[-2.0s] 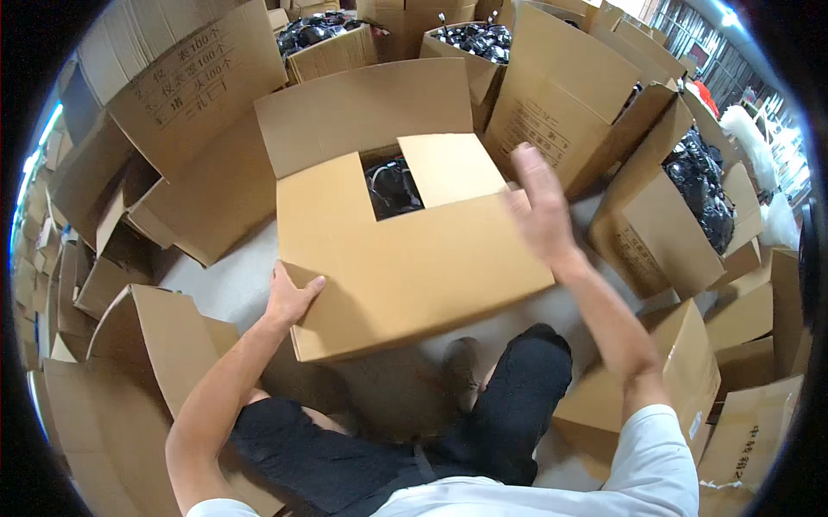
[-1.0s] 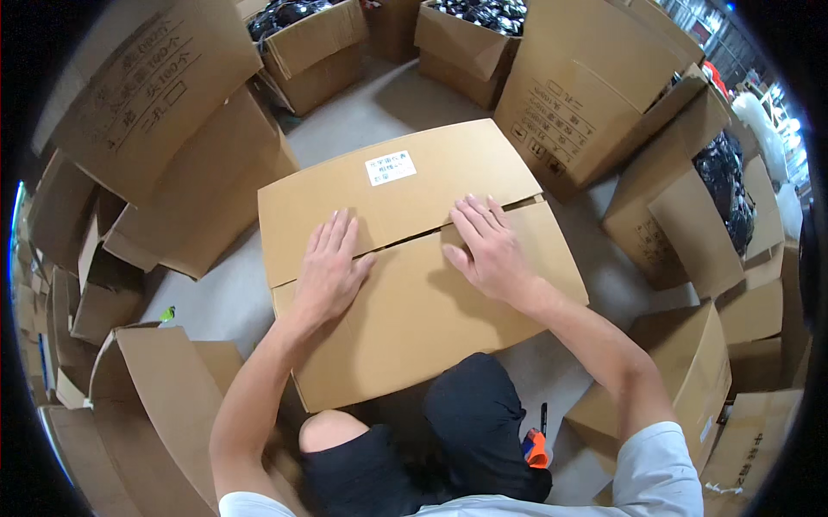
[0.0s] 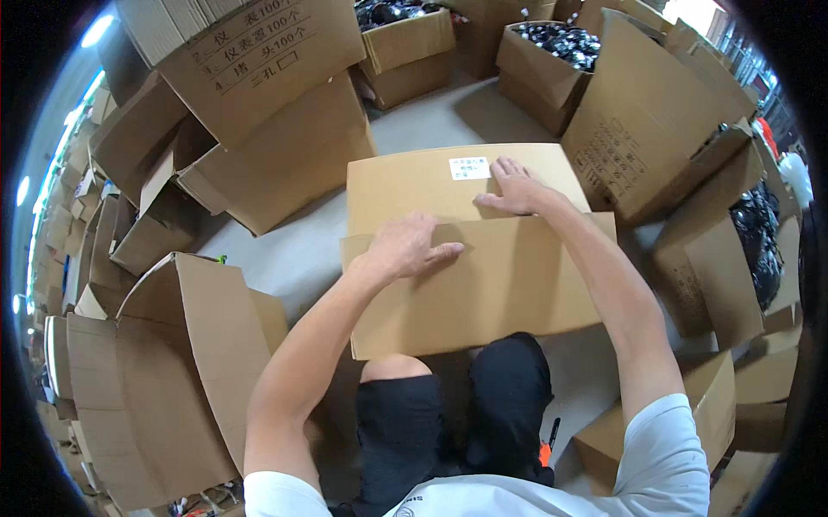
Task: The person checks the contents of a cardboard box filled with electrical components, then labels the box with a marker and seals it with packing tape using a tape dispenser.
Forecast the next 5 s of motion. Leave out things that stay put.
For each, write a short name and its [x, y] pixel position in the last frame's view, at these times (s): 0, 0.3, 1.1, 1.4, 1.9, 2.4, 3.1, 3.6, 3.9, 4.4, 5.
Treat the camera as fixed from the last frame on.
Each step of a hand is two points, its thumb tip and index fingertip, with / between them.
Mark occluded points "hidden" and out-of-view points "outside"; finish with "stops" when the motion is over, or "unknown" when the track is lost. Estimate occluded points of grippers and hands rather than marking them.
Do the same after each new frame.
cardboard box of electrical components with white label: [472, 246] [474, 258] [510, 291] [533, 287] [541, 282] stops
left hand: [459, 243]/[433, 226] [464, 409]/[454, 374] [508, 286]/[508, 280] [511, 286]/[511, 278] [522, 295]/[519, 284] [517, 292]/[520, 281] [512, 288]/[518, 288] stops
right hand: [480, 194]/[498, 157] [512, 331]/[510, 284] [584, 268]/[597, 252] [617, 250]/[633, 243] [599, 263]/[605, 250] [580, 266]/[598, 258] [577, 280]/[585, 275] [566, 282]/[581, 276] [567, 283]/[583, 275] [568, 284]/[583, 280] [568, 285]/[581, 281]

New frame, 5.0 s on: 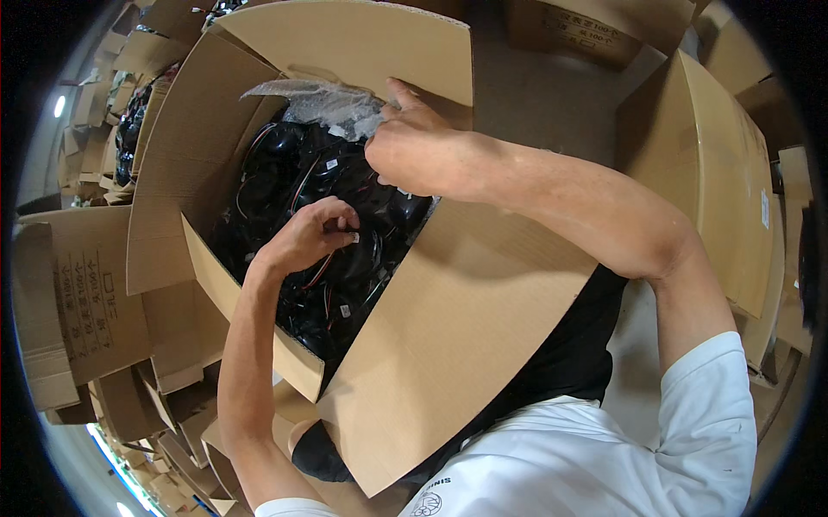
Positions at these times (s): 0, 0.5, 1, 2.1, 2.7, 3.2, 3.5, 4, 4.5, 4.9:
left hand: [349, 239]/[354, 229] [349, 244]/[357, 234] [347, 241]/[351, 236] [348, 232]/[340, 230] [323, 231]/[322, 242] [338, 229]/[326, 227] [348, 228]/[333, 221] [328, 225]/[326, 239] [322, 230]/[318, 238] [320, 255]/[327, 242]
right hand: [396, 177]/[409, 157] [393, 179]/[406, 160] [393, 180]/[408, 161] [394, 181]/[389, 173] [388, 174]/[382, 168] [387, 177]/[376, 168] [387, 174]/[371, 166] [379, 170]/[379, 167] [388, 169]/[385, 166] [386, 181]/[396, 164]

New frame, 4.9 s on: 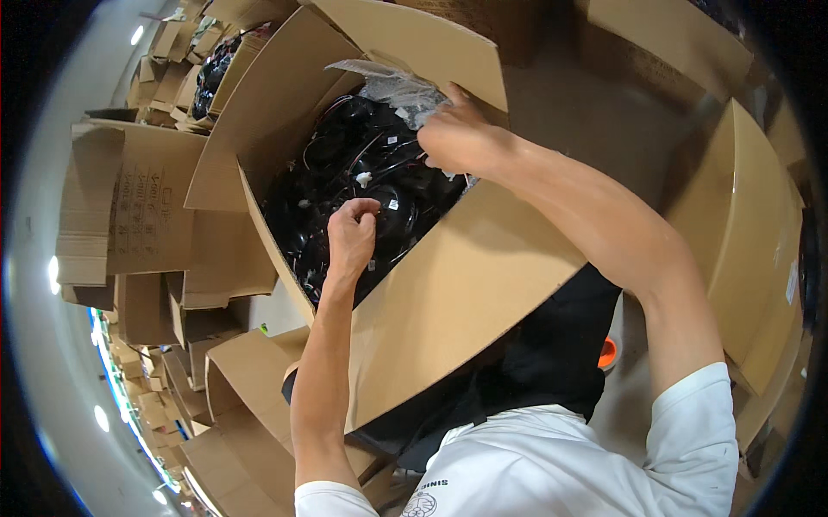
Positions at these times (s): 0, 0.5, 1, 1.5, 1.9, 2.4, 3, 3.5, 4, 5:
cardboard box of electrical components with white label: [369, 207] [369, 207] [369, 207] [369, 207] [375, 222] [368, 224] stops
left hand: [366, 213]/[375, 204] [387, 216]/[389, 206] [519, 193]/[517, 171] [426, 244]/[418, 262] [277, 320]/[275, 318] [378, 262]/[378, 254] [378, 274]/[375, 266] [377, 274]/[371, 269] [379, 267]/[375, 259] [380, 269]/[378, 262]
right hand: [437, 164]/[448, 152] [456, 130]/[459, 128] [432, 171]/[435, 154] [428, 169]/[428, 155] [425, 208]/[407, 188] [428, 217]/[402, 195] [430, 217]/[406, 196] [398, 277]/[398, 249] [409, 279]/[413, 253] [410, 276]/[418, 252]

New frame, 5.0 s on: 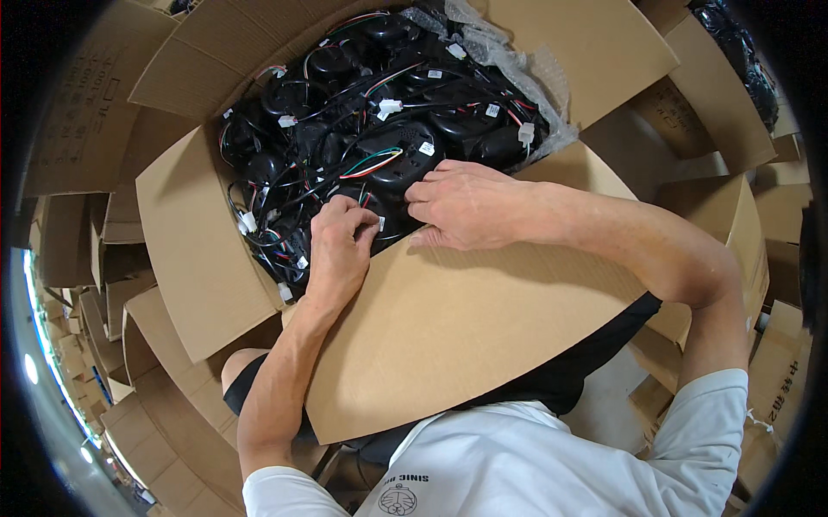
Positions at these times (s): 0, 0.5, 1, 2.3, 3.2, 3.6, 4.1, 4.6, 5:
small white sticker: [380, 224] [380, 222] [379, 222] [378, 221] [369, 216] [355, 169] [386, 170] [385, 167] [386, 186]
left hand: [372, 225]/[372, 216] [374, 220]/[373, 212] [372, 223]/[371, 216] [372, 216]/[370, 214] [361, 214]/[359, 212] [333, 181]/[353, 171] [358, 184]/[381, 171] [353, 185]/[379, 170] [377, 191]/[384, 182]
right hand: [421, 243]/[429, 214] [418, 242]/[431, 215] [420, 239]/[434, 215] [421, 236]/[438, 215] [419, 228]/[413, 199] [387, 207]/[371, 171] [392, 190]/[387, 168] [398, 173]/[394, 172] [397, 189]/[400, 189]

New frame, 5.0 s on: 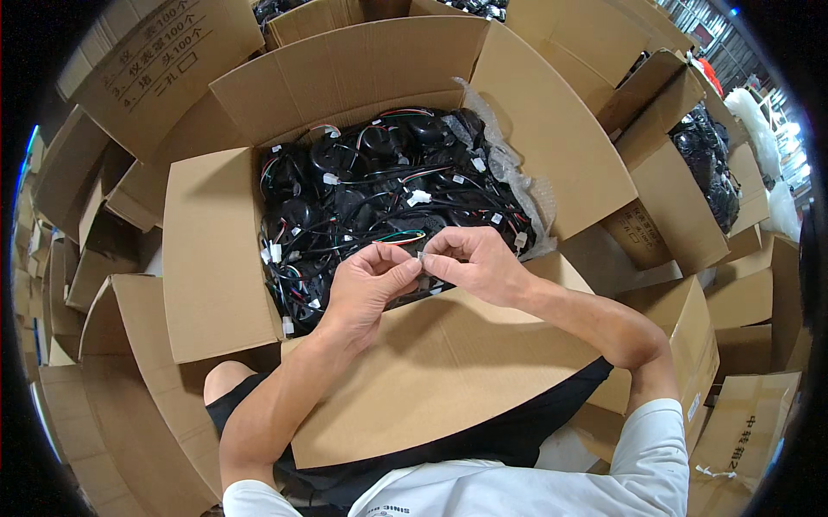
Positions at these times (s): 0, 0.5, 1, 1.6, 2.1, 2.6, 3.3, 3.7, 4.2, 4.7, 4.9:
small white sticker: [420, 257] [421, 266] [421, 267] [423, 268] [427, 274] [423, 271] [443, 283] [398, 261] [334, 146] [345, 139] [346, 140]
left hand: [411, 259]/[415, 254] [418, 269]/[419, 267] [417, 268]/[422, 268] [415, 270]/[419, 272] [421, 275]/[422, 280] [424, 272]/[421, 274] [442, 285]/[437, 288] [396, 260]/[393, 263] [332, 143]/[324, 151] [343, 136]/[339, 140] [342, 136]/[337, 141]
right hand: [428, 262]/[426, 263] [427, 271]/[426, 273] [431, 262]/[424, 274] [431, 259]/[424, 274] [438, 262]/[430, 281] [434, 263]/[430, 276] [385, 48]/[386, 9] [431, 186]/[427, 157] [439, 185]/[441, 151] [440, 186]/[440, 154] unknown

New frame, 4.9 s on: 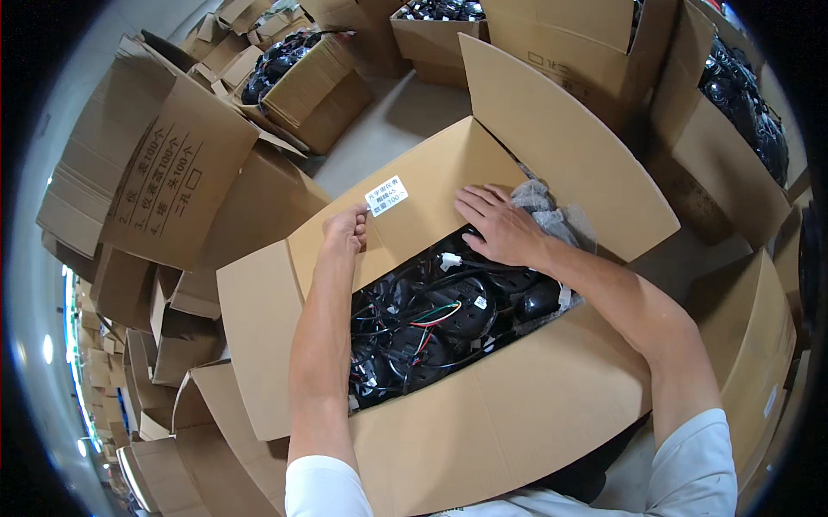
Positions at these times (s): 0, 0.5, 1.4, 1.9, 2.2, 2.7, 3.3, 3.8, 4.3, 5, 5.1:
cardboard box of electrical components with white label: [432, 296] [435, 298] [440, 288] [418, 293] [413, 302] [429, 305] [420, 270] [430, 260] [418, 265] [433, 280] [448, 279]
left hand: [365, 204]/[361, 211] [370, 201]/[368, 212] [275, 168]/[265, 140] [257, 246]/[227, 220] [245, 335]/[247, 320] [366, 381]/[377, 353] [347, 348]/[315, 334] [325, 223]/[280, 195] [415, 280]/[396, 247] [368, 204]/[355, 202] [386, 232]/[369, 206]

